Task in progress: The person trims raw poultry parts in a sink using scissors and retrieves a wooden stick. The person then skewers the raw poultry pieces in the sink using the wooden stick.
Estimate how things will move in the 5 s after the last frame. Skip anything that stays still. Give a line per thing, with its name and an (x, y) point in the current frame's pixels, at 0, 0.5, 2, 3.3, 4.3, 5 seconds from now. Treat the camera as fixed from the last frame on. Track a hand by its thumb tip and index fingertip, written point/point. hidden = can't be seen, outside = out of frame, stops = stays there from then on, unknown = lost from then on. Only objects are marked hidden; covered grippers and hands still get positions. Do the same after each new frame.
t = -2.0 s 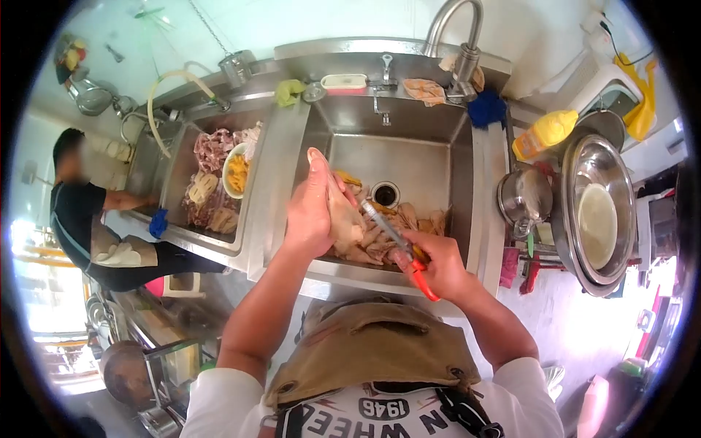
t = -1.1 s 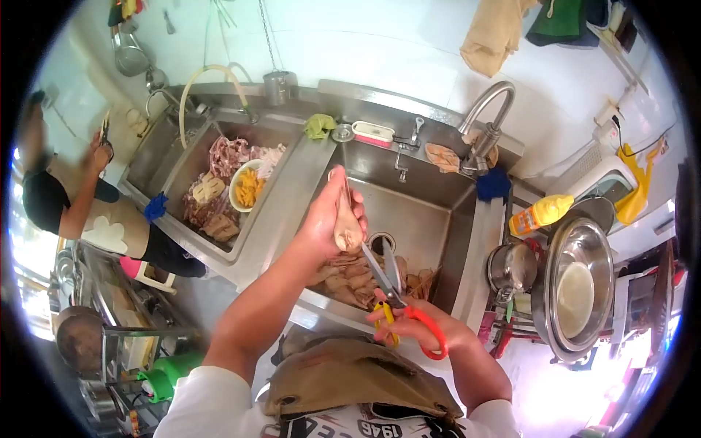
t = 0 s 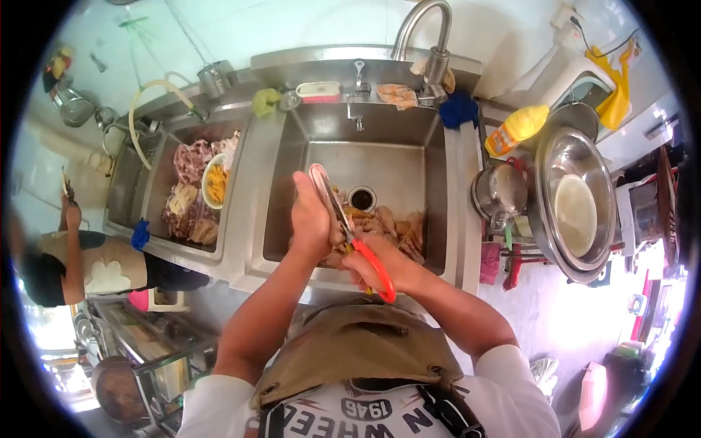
red and yellow kitchen scissors: (357, 245) (388, 239) (513, 238) stops
duck head with pink bill: (328, 207) (330, 211) (336, 222) (279, 214) (260, 211) (196, 203)
wooden stick: hidden hidden hidden hidden (405, 160) (340, 218)
left hand: (296, 172)/(331, 179) (336, 218)/(341, 212) (341, 240)/(339, 220) (291, 227)/(286, 218) (280, 236)/(274, 215) (201, 222)/(209, 196)
right hand: (345, 259)/(352, 269) (378, 248)/(372, 252) (517, 241)/(527, 234) (398, 222)/(407, 219) (449, 150)/(432, 150) (323, 177)/(323, 168)

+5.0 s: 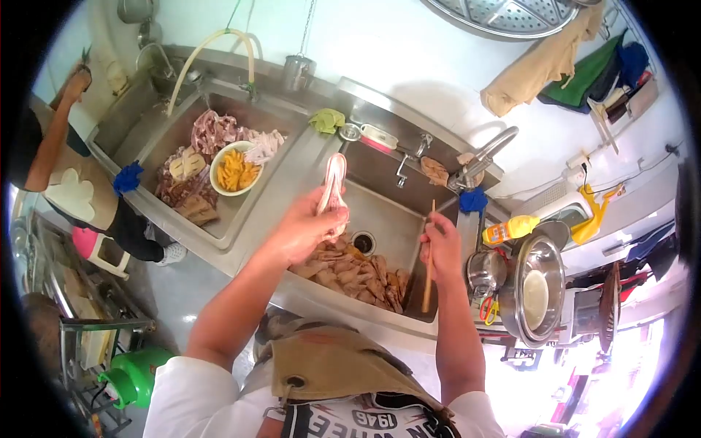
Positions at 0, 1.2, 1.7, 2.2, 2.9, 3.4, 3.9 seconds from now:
duck head with pink bill: (333, 194) (358, 215) (380, 221) (377, 219) (415, 218) (442, 230) (426, 222)
wooden stick: (429, 257) (412, 276) (449, 318) (434, 320) (456, 293) (469, 295) (469, 243)
left hand: (344, 217)/(343, 194) (359, 241)/(368, 213) (379, 251)/(390, 215) (376, 245)/(387, 217) (418, 233)/(417, 224) (448, 242)/(444, 241) (422, 238)/(440, 217)
right hand: (431, 224)/(426, 216) (400, 262)/(395, 254) (419, 283)/(423, 285) (408, 279)/(419, 281) (445, 269)/(443, 271) (455, 266)/(453, 270) (462, 224)/(456, 233)

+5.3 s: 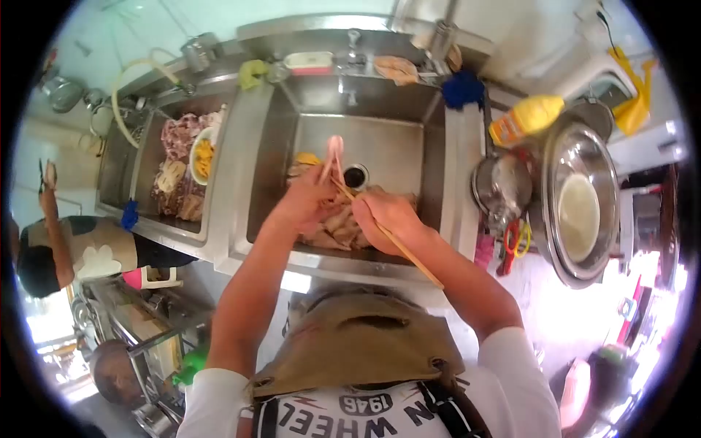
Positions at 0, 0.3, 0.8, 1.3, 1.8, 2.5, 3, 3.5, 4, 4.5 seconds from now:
duck head with pink bill: (333, 169) (348, 175) (332, 173) (328, 172) (323, 174) (315, 172) (332, 169) (332, 173) (331, 180) (340, 180)
wooden stick: (388, 233) (387, 234) (372, 228) (365, 235) (368, 236) (370, 240) (351, 240) (353, 232) (354, 225) (356, 217)
left hand: (339, 193)/(344, 176) (357, 182)/(364, 176) (338, 201)/(343, 164) (333, 198)/(333, 157) (331, 211)/(340, 163) (326, 185)/(319, 166) (326, 177)/(335, 185) (331, 189)/(331, 158) (338, 200)/(337, 169) (332, 187)/(335, 171)
right hand: (357, 208)/(366, 213) (361, 199)/(371, 204) (347, 201)/(358, 209) (344, 203)/(352, 208) (345, 208)/(356, 213) (347, 213)/(359, 219) (333, 209)/(339, 204) (341, 197)/(351, 199) (333, 205)/(344, 204) (338, 188)/(348, 197)

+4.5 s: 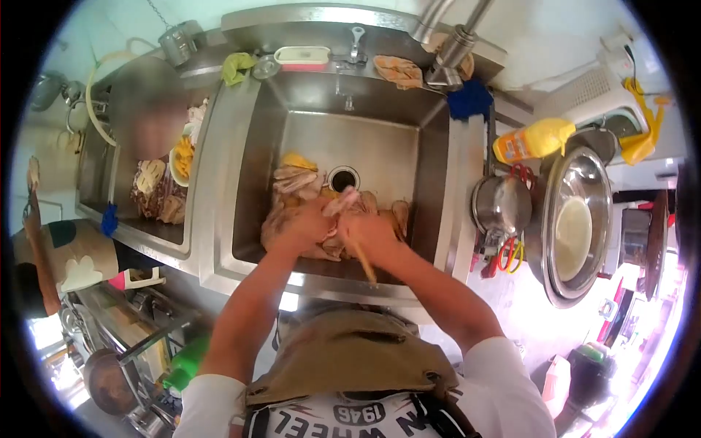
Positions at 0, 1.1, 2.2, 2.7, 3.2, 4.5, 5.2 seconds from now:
duck head with pink bill: (341, 205) (339, 132) stops
wooden stick: (360, 255) (391, 226) (390, 314) (380, 297) hidden (376, 279) (377, 265)
duck head with yellow bill: (295, 161) (302, 159) (319, 213) (338, 205) (350, 205) (332, 207) (337, 207)
left hand: (334, 216)/(337, 198) (303, 164)/(298, 158) (322, 235)/(330, 206) (353, 224)/(355, 215) (377, 233)/(374, 216) (327, 242)/(333, 222) (337, 227)/(341, 201)
right hand: (342, 223)/(352, 230) (374, 209)/(368, 224) (364, 297)/(378, 294) (354, 252)/(366, 255) (377, 220)/(372, 225) (345, 249)/(355, 253) (351, 237)/(362, 240)

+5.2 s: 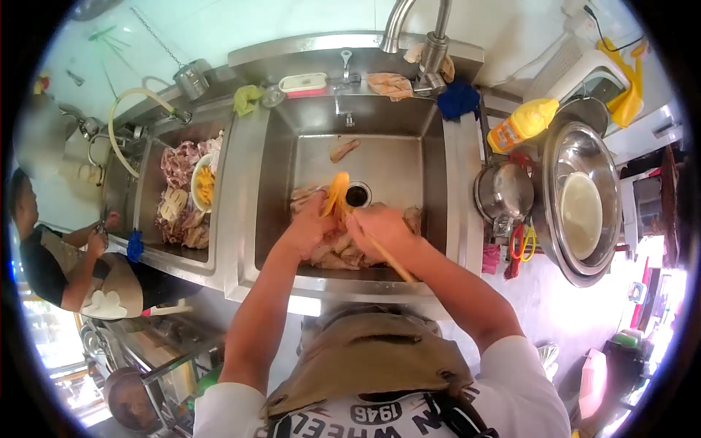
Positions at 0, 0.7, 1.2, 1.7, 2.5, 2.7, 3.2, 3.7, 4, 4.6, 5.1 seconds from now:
wooden stick: (380, 247) (389, 239) (393, 240) (388, 259) (389, 273) (390, 269) (380, 269) (377, 263) (378, 218) (390, 257) (378, 270)
duck head with yellow bill: (337, 199) (362, 201) (349, 186) (353, 193) (347, 196) (348, 193) (357, 193) (353, 189) (344, 190) stops
left hand: (340, 217)/(341, 196) (355, 214)/(351, 196) (352, 208)/(355, 190) (353, 212)/(361, 194) (348, 211)/(352, 198) (348, 212)/(354, 194) (354, 204)/(356, 198) (354, 198)/(356, 200) (348, 207)/(351, 199) (345, 205)/(347, 186) (340, 197)/(349, 184)
right hand: (353, 224)/(364, 226) (364, 217)/(374, 221) (372, 219)/(383, 226) (371, 234)/(384, 238) (372, 244)/(384, 241) (372, 243)/(384, 238) (374, 242)/(379, 238) (368, 231)/(373, 230) (364, 209)/(372, 218) (376, 242)/(381, 236) (380, 258)/(384, 249)

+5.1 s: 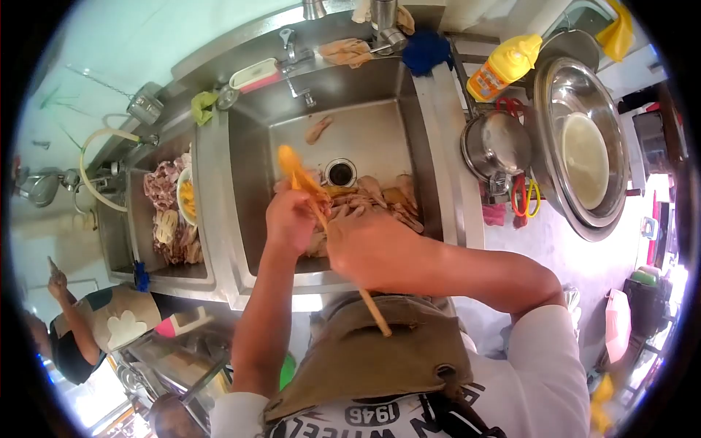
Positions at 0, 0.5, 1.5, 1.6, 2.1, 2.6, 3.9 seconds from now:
wooden stick: (352, 274) (358, 229) (369, 278) (366, 277) (370, 270) (349, 292) (366, 214)
duck head with yellow bill: (302, 182) (296, 177) (289, 187) (289, 187) (291, 188) (300, 188) (346, 162)
left hand: (302, 194)/(311, 177) (301, 183)/(311, 180) (301, 199)/(298, 178) (302, 202)/(298, 180) (304, 204)/(300, 188) (312, 206)/(306, 184) (349, 167)/(362, 171)
right hand: (352, 259)/(354, 249) (335, 217)/(330, 209) (348, 254)/(330, 247) (344, 256)/(328, 247) (340, 252)/(335, 247) (336, 269)/(334, 256) (349, 204)/(365, 214)

